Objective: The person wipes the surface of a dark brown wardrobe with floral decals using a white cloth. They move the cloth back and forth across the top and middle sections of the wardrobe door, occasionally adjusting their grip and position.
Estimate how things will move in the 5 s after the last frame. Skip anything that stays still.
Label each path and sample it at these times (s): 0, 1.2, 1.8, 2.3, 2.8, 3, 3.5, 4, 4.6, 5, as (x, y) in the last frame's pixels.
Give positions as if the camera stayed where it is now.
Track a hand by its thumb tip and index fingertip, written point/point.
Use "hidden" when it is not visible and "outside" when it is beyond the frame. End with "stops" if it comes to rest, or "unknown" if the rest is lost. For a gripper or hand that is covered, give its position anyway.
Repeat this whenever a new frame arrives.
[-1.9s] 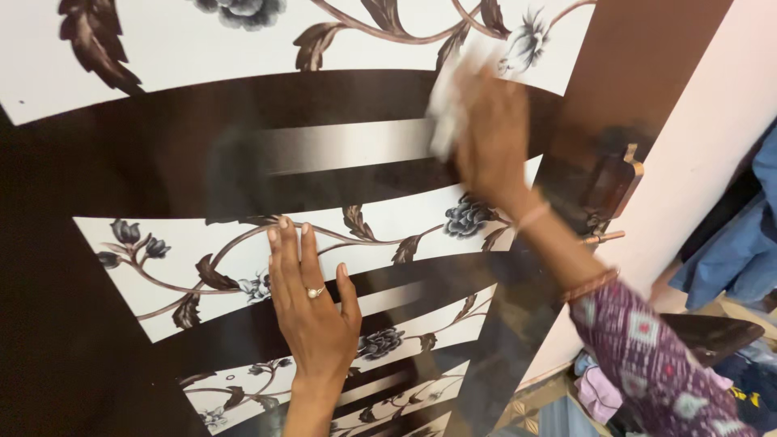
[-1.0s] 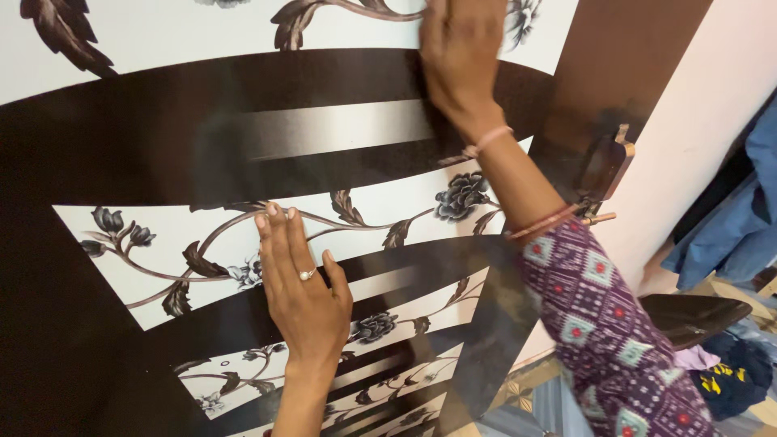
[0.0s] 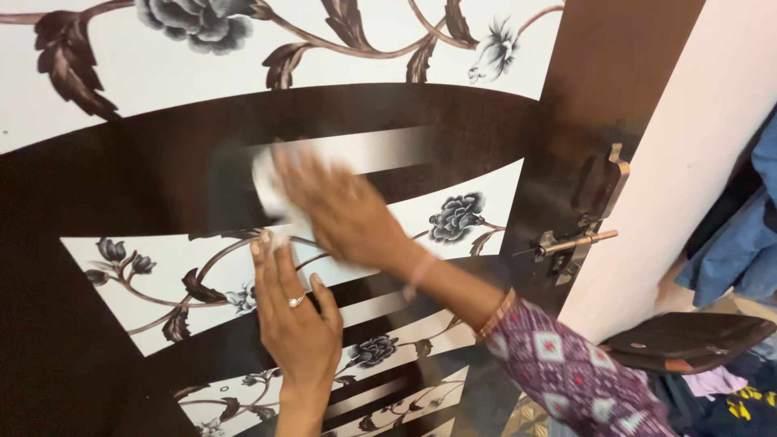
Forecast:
white cloth: (277, 185) (595, 77) (546, 112) (442, 58) (408, 46) (305, 84) (435, 72) (245, 47) (76, 147) (408, 236)
left hand: (312, 276)/(281, 240) (386, 249)/(371, 215) (387, 247)/(371, 217) (386, 250)/(369, 215) (375, 152)/(353, 104) (381, 171)/(356, 117) (479, 97)/(436, 26) (306, 89)/(235, 44) (181, 171)/(109, 131) (418, 259)/(413, 226)
right hand: (326, 210)/(297, 170) (577, 104)/(606, 66) (543, 149)/(560, 114) (447, 96)/(466, 57) (397, 79)/(426, 21) (321, 153)/(323, 90) (505, 62)/(517, 37) (508, 68)/(528, 16) (508, 67)/(519, 20) (502, 67)/(512, 24)

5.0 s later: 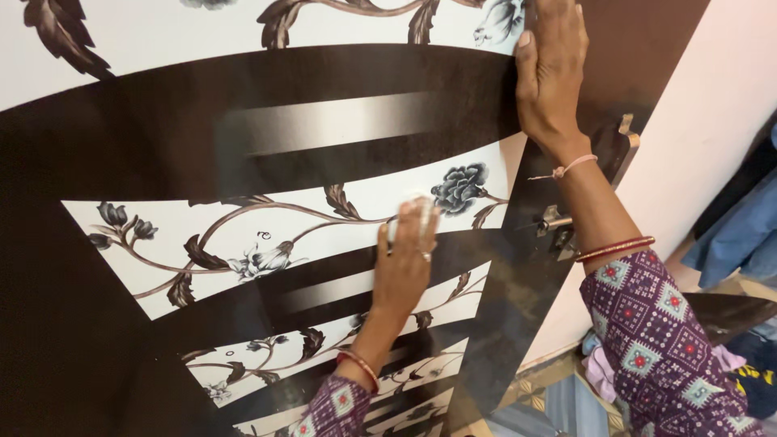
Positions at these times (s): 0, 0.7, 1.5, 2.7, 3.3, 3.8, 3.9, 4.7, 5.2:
white cloth: (416, 216) (386, 240) (421, 273) (317, 330) (459, 274) (305, 260) (381, 233) (250, 311) (345, 315)
left hand: (426, 240)/(422, 206) (395, 260)/(377, 229) (426, 299)/(426, 268) (331, 340)/(332, 317) (441, 308)/(461, 277) (344, 269)/(320, 247) (404, 255)/(395, 227) (295, 311)/(248, 298) (348, 337)/(364, 307)
right hand: (525, 37)/outside (436, 235)/(443, 196) (449, 233)/(438, 198) (462, 232)/(445, 197) (477, 231)/(458, 198) (510, 218)/(509, 182) (510, 220)/(505, 182) (508, 220)/(503, 184) (512, 225)/(502, 186)

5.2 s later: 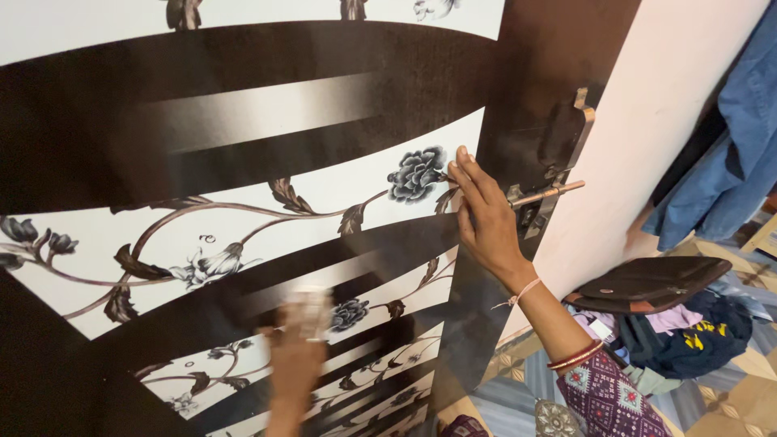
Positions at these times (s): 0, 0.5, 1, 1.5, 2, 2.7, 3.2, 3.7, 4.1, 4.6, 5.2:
white cloth: (308, 312) (307, 211) (121, 206) (423, 186) (149, 76) (143, 113) (493, 155) (507, 170) (516, 181) (585, 38) (549, 21)
left hand: (314, 334)/(327, 301) (330, 237)/(297, 210) (199, 220)/(132, 194) (412, 216)/(418, 179) (214, 112)/(142, 64) (228, 149)/(179, 97) (469, 191)/(492, 148) outside (494, 201)/(530, 166) (554, 92)/(583, 42) (525, 67)/(546, 17)
right hand: (468, 203)/(453, 163) (466, 203)/(456, 163) (468, 202)/(458, 164) (470, 202)/(457, 161) (473, 201)/(459, 161) (473, 201)/(460, 162) (501, 199)/(490, 182) (546, 162)/(538, 143) (573, 169)/(568, 149) (576, 169)/(571, 149) (591, 175)/(585, 159)

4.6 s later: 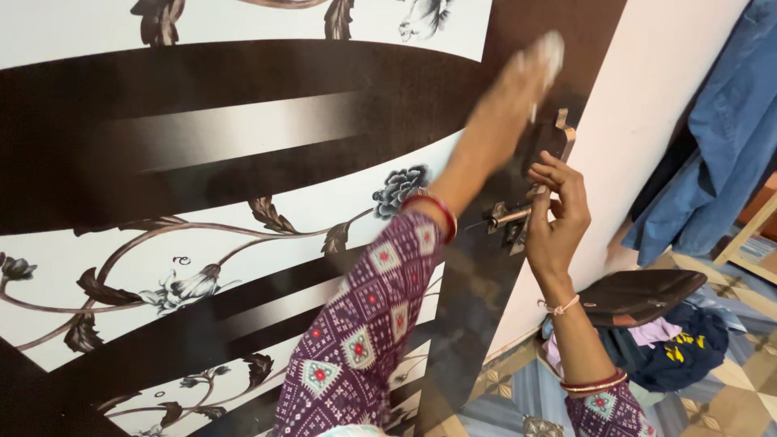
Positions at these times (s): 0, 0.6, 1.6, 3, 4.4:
white cloth: (546, 61) (512, 45) (420, 255) (333, 166) (315, 13)
left hand: (520, 111)/(545, 65) (492, 87)/(509, 41) (400, 269)/(429, 241) (315, 261)/(269, 201) (244, 297)/(169, 243)
right hand: (543, 185)/(538, 166) (557, 190)/(551, 175) (448, 237)/(445, 220) (326, 207)/(328, 157) (329, 41)/outside

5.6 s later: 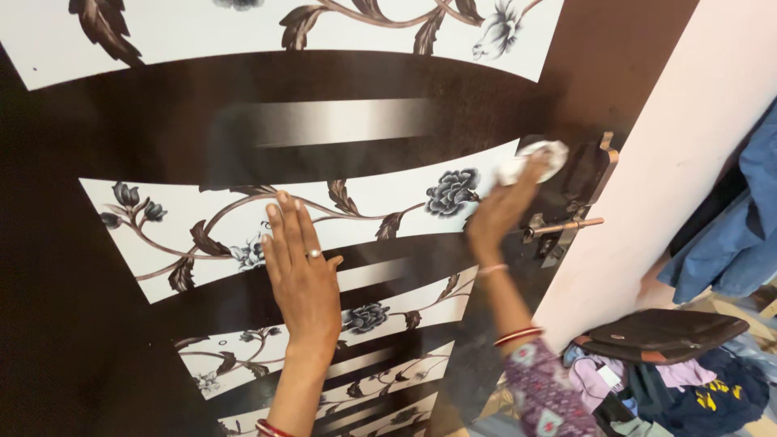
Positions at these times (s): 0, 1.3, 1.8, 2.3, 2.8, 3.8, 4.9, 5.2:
white cloth: (534, 163) (605, 58) (539, 132) (545, 197) (513, 254) (425, 309) (350, 288) (364, 309)
left hand: (340, 257)/(298, 203) (352, 233)/(317, 200) (364, 214)/(341, 172) (425, 234)/(405, 190) (418, 285)/(414, 244) (405, 296)/(415, 248) (309, 275)/(293, 229) (304, 274)/(291, 230)
right hand: (493, 183)/(526, 150) (569, 104)/(595, 66) (505, 161)/(534, 135) (514, 220)/(542, 195) (479, 268)/(503, 247) (430, 333)/(429, 311) (347, 324)/(335, 304) (381, 327)/(353, 313)

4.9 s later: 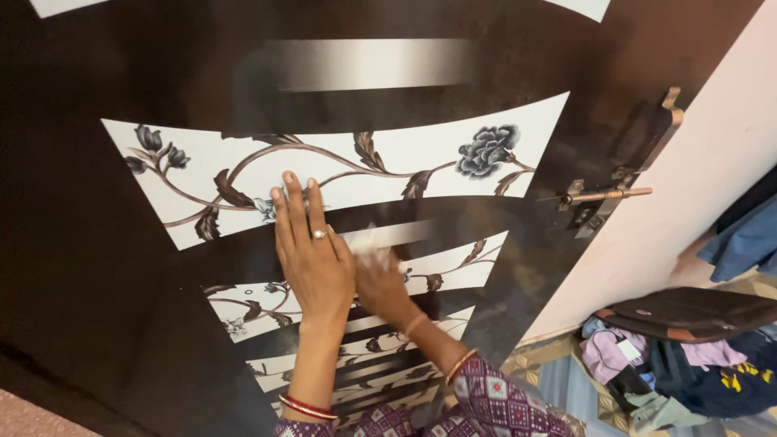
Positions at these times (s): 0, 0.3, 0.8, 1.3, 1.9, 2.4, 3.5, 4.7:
white cloth: (369, 246) (383, 268) (343, 303) (286, 65) (362, 286) (337, 197) (656, 1) (563, 76)
left hand: (325, 230)/(310, 180) (321, 228)/(307, 180) (297, 210)/(261, 165) (249, 211)/(188, 162) (320, 223)/(295, 178) (325, 227)/(294, 183) (336, 227)/(317, 182) (333, 233)/(311, 182)
right hand: (365, 282)/(353, 261) (398, 287)/(371, 271) (353, 320)/(322, 307) (296, 132)/(266, 83) (367, 295)/(342, 289) (359, 223)/(328, 200) (599, 20)/outside (506, 96)/(541, 66)

